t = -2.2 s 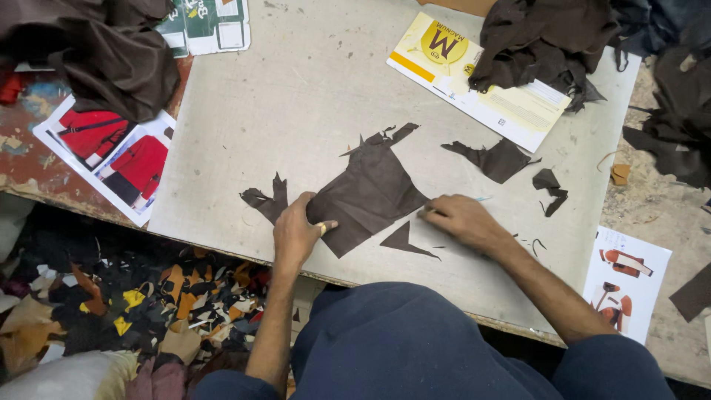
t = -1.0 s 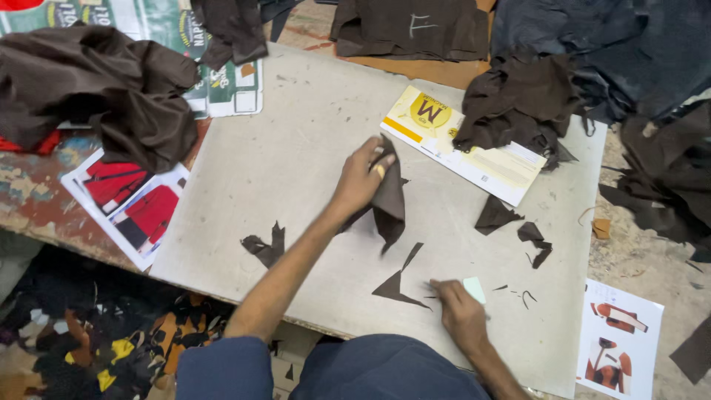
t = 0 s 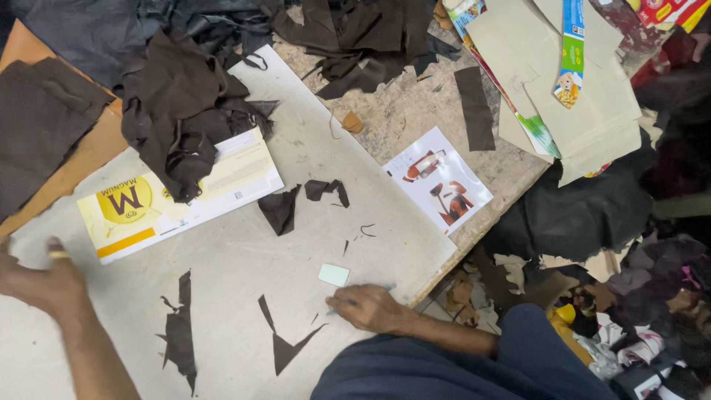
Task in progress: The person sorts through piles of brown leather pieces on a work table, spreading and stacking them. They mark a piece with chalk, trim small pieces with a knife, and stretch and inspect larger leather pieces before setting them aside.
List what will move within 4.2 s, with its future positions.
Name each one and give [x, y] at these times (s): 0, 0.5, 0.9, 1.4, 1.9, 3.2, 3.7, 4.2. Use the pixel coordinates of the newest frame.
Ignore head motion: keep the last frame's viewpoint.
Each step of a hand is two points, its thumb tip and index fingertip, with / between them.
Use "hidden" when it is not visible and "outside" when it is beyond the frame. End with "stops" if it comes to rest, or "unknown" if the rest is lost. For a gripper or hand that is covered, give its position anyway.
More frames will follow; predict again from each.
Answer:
teal utility knife: [372, 293] [374, 276] [433, 197] [423, 204] [449, 198] [435, 196] stops
pale green chalk: [333, 274] [353, 268] [442, 182] [452, 164] stops
triangular leather scrap: [287, 352] [287, 352] [302, 348] [318, 318] [331, 247] hidden hidden hidden
wedge-shaped leather scrap: [280, 210] [280, 210] [280, 210] [280, 210] [330, 238] hidden hidden hidden
left hand: [58, 249]/[13, 240] [264, 341]/[218, 330] [325, 323]/[307, 310] [306, 307]/[299, 308] [301, 242]/[291, 212] outside outside unknown
right hand: [332, 309]/[325, 298] [351, 277]/[334, 265] [428, 190]/[422, 174] [426, 207]/[411, 196] [415, 216]/[403, 202] outside [277, 301]/[247, 264] [384, 283]/[362, 273]

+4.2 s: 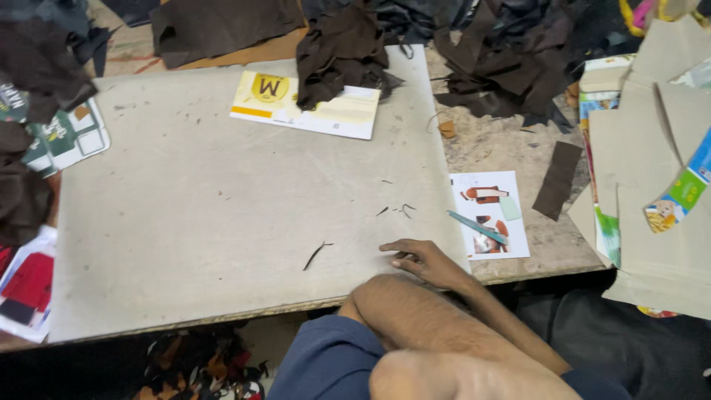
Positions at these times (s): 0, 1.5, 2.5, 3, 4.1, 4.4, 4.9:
ragged brown leather piece: [505, 67] [363, 195] [286, 219] [282, 303] [336, 234] [333, 233] [322, 239]
right hand: [393, 263]/[381, 246] [446, 232]/[436, 224] [357, 238]/[351, 221] [322, 364]/[277, 379] [423, 267]/[441, 241] [407, 270]/[414, 241] [366, 219]/[375, 213]

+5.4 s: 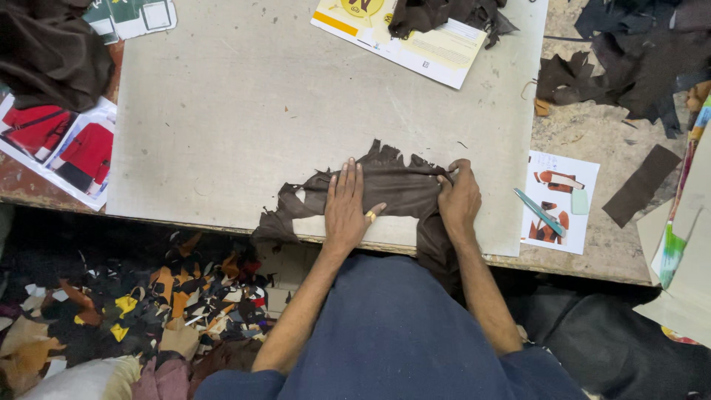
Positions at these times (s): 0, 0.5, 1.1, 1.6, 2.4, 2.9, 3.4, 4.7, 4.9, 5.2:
teal utility knife: [540, 212] [534, 201] [372, 210] [400, 198] [427, 196] [446, 195] [331, 178] [370, 210] [327, 198] [334, 218]
ragged brown leather piece: [389, 189] [384, 185] [370, 194] stops
left hand: [385, 205]/[356, 164] [436, 253]/[437, 198] [374, 216]/[341, 165] [375, 219]/[338, 167] [411, 164]/[409, 155] [362, 183]/[351, 163] [313, 182]/[308, 183] stops
right hand: [441, 177]/[455, 168] [536, 208]/[538, 196] [382, 211]/[366, 203] [410, 203]/[397, 195] [420, 169]/[422, 159] [444, 204]/[438, 190] [342, 185]/[328, 177] [380, 211]/[380, 198] [328, 203]/[328, 188] [344, 235]/[338, 211]

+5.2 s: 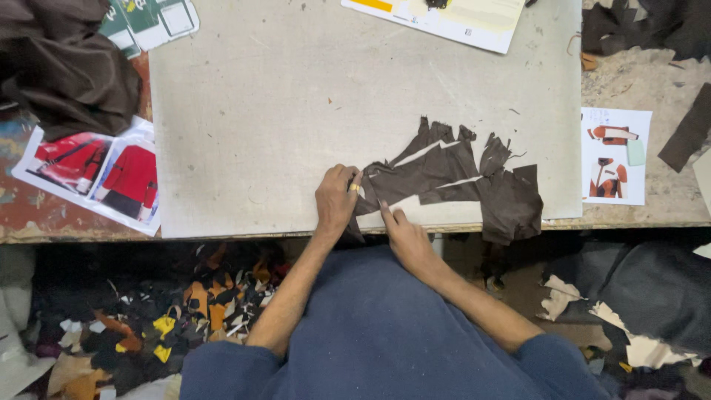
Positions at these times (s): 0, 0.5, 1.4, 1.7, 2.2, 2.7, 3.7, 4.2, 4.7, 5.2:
teal utility knife: [383, 207] [399, 164] [464, 144] [462, 144] [515, 117] [517, 135] [492, 104] [539, 100] stops
ragged brown leather piece: [442, 176] [442, 176] [442, 176] [442, 176] [515, 194] [662, 169] [560, 205] [266, 298] hidden hidden
rectangular brown leather cutout: hidden [418, 175] [418, 175] [418, 175] [418, 175] [654, 122] [686, 120] stops
small rounded leather scrap: [494, 154] [494, 154] [494, 154] [494, 154] [494, 154] [494, 154] [494, 154] [491, 156] [423, 176] [601, 119]
left hand: [360, 174]/[355, 172] [357, 172]/[353, 169] [352, 171]/[351, 162] [393, 177]/[382, 166] [385, 178]/[383, 174] [448, 154]/[443, 148] [474, 229]/[468, 220] [235, 323]/[210, 325] [396, 199]/[367, 164] [582, 168]/[595, 157]
right hand: [394, 222]/[384, 199] [408, 170]/[393, 165] [468, 149]/[453, 141] [455, 158]/[443, 149] [468, 145]/[462, 116] [696, 92]/[706, 94] [476, 123]/[482, 111] [477, 171]/[484, 131] [475, 227]/[461, 206] [635, 77]/[646, 49]

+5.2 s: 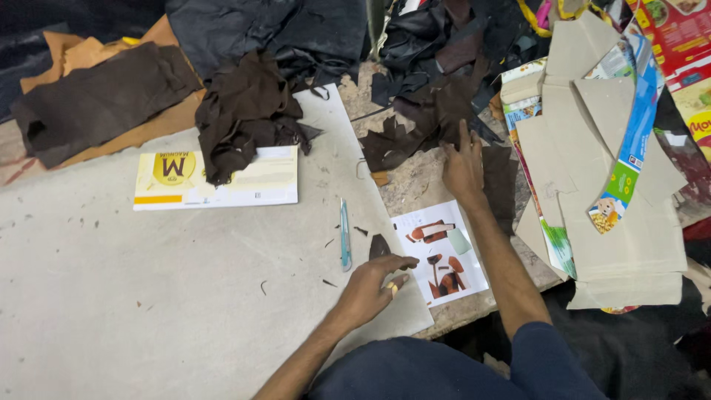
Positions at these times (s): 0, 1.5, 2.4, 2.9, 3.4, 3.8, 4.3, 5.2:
jagged brown leather remnant: [422, 128] [199, 383] outside hidden hidden hidden hidden hidden
small tan leather scrap: [381, 178] [385, 202] stops
long brown leather strip: [244, 111] [244, 111] [244, 111] [241, 117] outside outside outside [214, 325]
left hand: [403, 282]/[413, 266] [196, 386]/[187, 381] outside outside outside outside outside [176, 348]/[165, 323]
right hand: [444, 163]/[439, 141] [349, 250]/[341, 220] [349, 305]/[335, 288] [259, 167]/[235, 143] outside outside [225, 225]/[201, 211] [354, 308]/[376, 281]

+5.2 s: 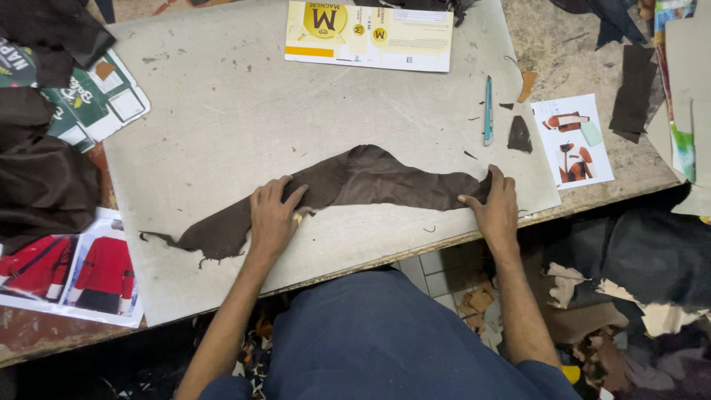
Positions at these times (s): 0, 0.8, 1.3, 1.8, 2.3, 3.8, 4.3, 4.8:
teal utility knife: [488, 110] [488, 110] [488, 110] [488, 110] [488, 110] [488, 110] [488, 110] [459, 117]
long brown leather strip: [355, 183] [340, 186] [348, 206] [403, 208] [430, 141] [368, 192] [382, 193] [380, 194]
left hand: [305, 207]/[298, 182] [202, 224]/[194, 210] [167, 190]/[172, 201] [228, 178]/[223, 185] [226, 114]/[212, 115] [208, 222]/[201, 232] [350, 204]/[306, 189] [513, 225]/[503, 192]
right hand: [466, 196]/[494, 170] [491, 174]/[492, 171] [535, 197]/[534, 199] [604, 211]/[602, 207] [644, 129]/[645, 129] [522, 170]/[528, 165] [518, 150]/[523, 132] [446, 119]/[447, 107]

